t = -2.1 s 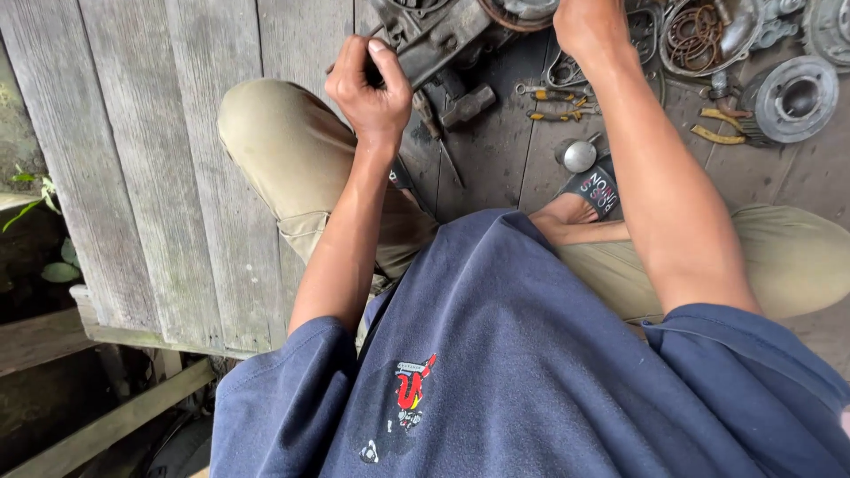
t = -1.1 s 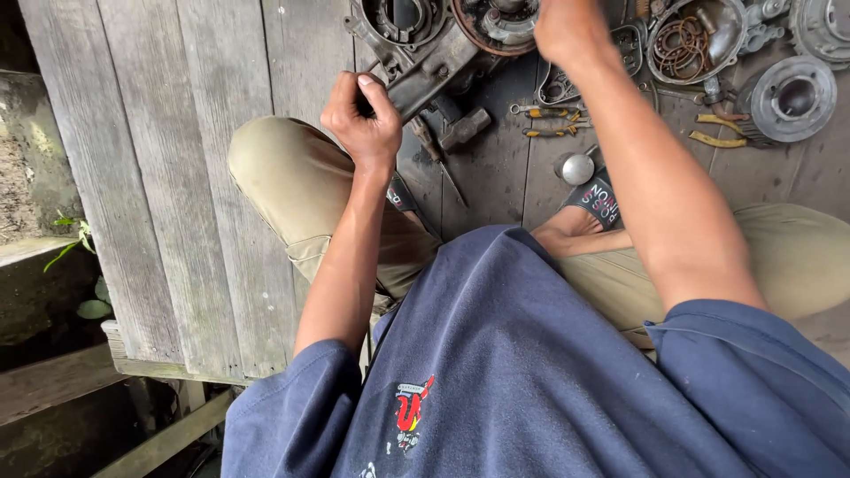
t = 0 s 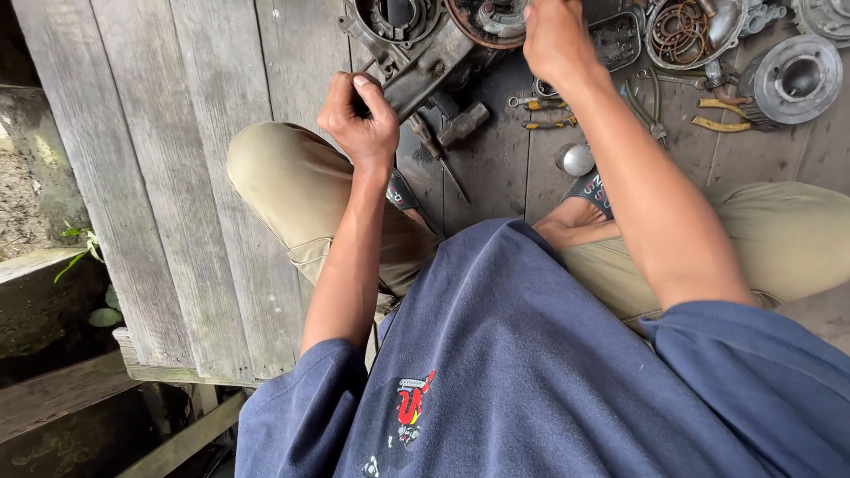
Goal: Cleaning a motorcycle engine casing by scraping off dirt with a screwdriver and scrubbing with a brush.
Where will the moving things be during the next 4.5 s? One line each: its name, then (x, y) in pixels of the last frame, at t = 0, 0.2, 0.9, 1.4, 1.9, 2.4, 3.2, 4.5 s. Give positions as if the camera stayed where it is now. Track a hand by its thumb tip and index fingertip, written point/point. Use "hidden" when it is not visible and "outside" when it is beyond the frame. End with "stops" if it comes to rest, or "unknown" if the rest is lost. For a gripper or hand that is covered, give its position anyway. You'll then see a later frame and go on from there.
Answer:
wire brush with red handle: hidden (523, 27) outside (514, 20) outside outside outside (464, 94)
grey metal engine casing: (430, 50) (427, 54) (424, 50) (425, 65) (428, 24) outside outside outside
left hand: (357, 79)/(369, 94) (356, 81)/(368, 95) (350, 89)/(359, 101) (345, 99)/(363, 118) (374, 87)/(367, 100) (364, 38)/(357, 43) (393, 60)/(375, 62) (386, 34)/(385, 48)
right hand: (533, 10)/(529, 0) (544, 46)/(530, 7) (534, 52)/(533, 4) (520, 80)/(517, 25) (525, 48)/outside (523, 20)/outside (574, 16)/outside (473, 105)/(480, 80)

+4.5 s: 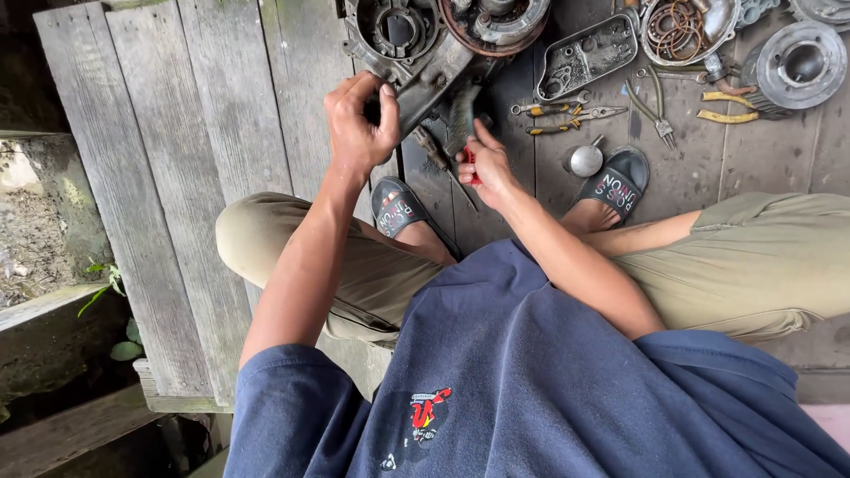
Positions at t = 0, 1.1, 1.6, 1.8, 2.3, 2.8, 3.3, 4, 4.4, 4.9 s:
wire brush with red handle: (462, 130) outside outside outside outside outside (520, 3) outside outside outside
grey metal engine casing: (438, 56) (426, 57) (420, 61) (419, 64) (422, 62) (420, 68) stops
left hand: (385, 90)/(385, 102) (378, 94)/(377, 112) (378, 92)/(376, 110) (378, 92)/(377, 111) (380, 94)/(380, 113) (378, 93)/(379, 111) (376, 90)/(379, 108) (379, 91)/(377, 110) (378, 92)/(380, 109) (372, 91)/(371, 113)
right hand: (471, 141)/(476, 117) (523, 31)/outside (529, 24)/outside (530, 21)/outside (537, 26)/outside (528, 17)/outside (544, 35)/outside outside outside outside/(522, 0)

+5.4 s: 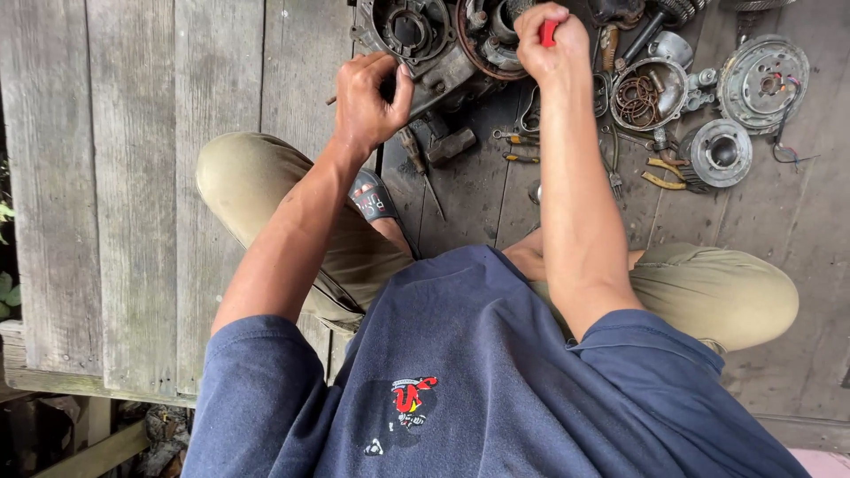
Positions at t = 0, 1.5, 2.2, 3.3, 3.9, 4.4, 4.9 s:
wire brush with red handle: (534, 19) hidden outside hidden outside outside outside
grey metal engine casing: (444, 61) (414, 7) (407, 27) (424, 33) (422, 25) (422, 33) (424, 37)
left hand: (401, 69)/(395, 89) (408, 43)/(396, 59) (409, 50)/(397, 64) (406, 52)/(396, 67) (404, 55)/(396, 72) (407, 58)/(397, 74) (400, 60)/(391, 74)

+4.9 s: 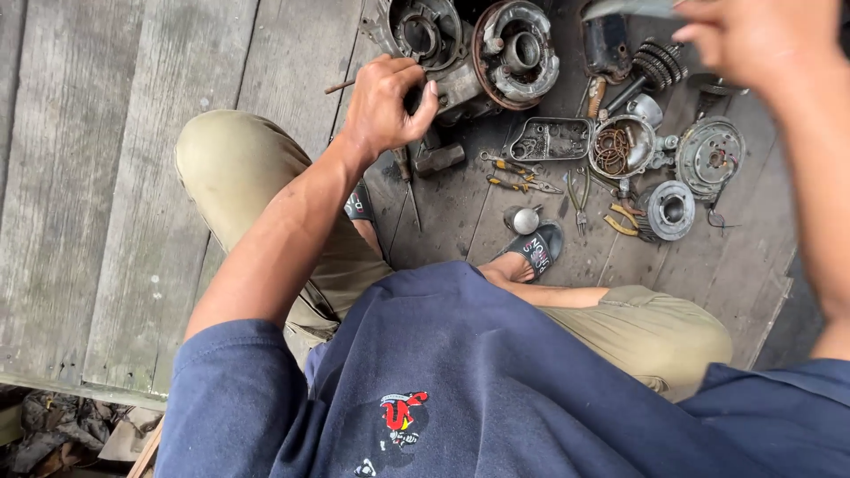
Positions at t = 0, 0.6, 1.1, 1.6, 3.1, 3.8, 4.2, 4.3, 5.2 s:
wire brush with red handle: (651, 8) hidden hidden (587, 90) (580, 106) (565, 111) (569, 101) (568, 98) (580, 92)
right hand: (693, 25)/(699, 9) (536, 53)/(555, 43) (694, 8)/(701, 14) (610, 91)/(600, 92) (599, 113)/(593, 101) (584, 120)/(582, 106) (593, 105)/(587, 94) (590, 105)/(586, 94) (605, 91)/(597, 86)

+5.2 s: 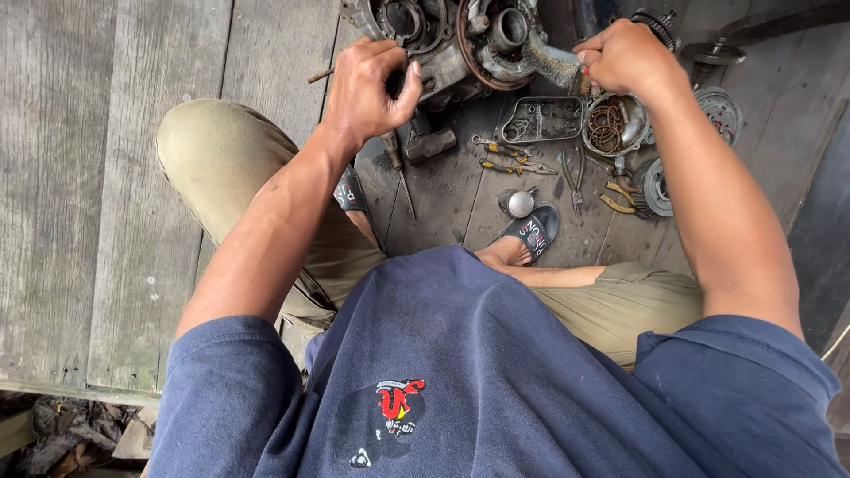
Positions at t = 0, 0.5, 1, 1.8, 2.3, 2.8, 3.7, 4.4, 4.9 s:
wire brush with red handle: (564, 61) (597, 46) (580, 61) (570, 52) (560, 65) (579, 58) (468, 150) (448, 129) (425, 142)
right hand: (589, 58)/(581, 54) (620, 54)/(610, 39) (609, 59)/(600, 47) (595, 45)/(592, 41) (586, 62)/(584, 57) (595, 73)/(596, 53) (486, 162)/(483, 144) (458, 140)/(460, 126) (435, 154)/(436, 138)

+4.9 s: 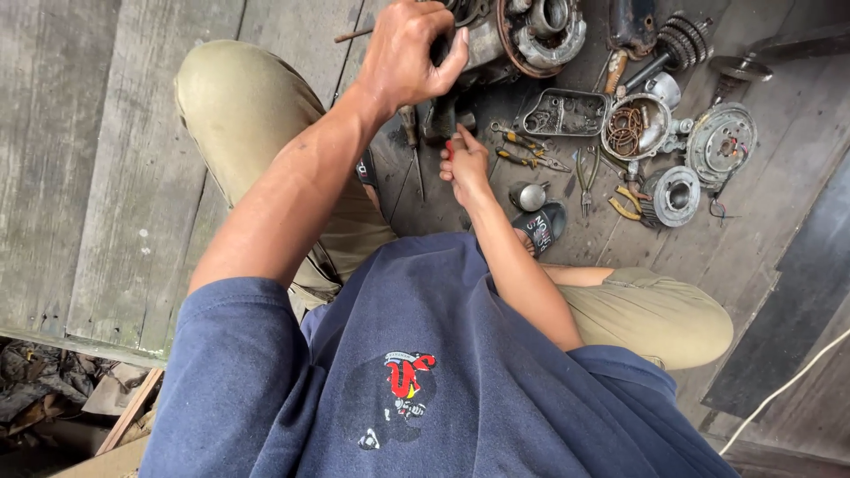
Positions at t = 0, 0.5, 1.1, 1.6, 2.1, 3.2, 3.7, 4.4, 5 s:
wire brush with red handle: (446, 126) (441, 143) (485, 117) (479, 112) (473, 114) (474, 121) (472, 119) (474, 126) (468, 116)
right hand: (456, 139)/(458, 123) (453, 151)/(455, 133) (485, 136)/(489, 120) (483, 128)/(487, 116) (480, 131)/(482, 115) (485, 133)/(485, 121) (483, 135)/(481, 121) (486, 133)/(480, 128) (476, 133)/(477, 119)

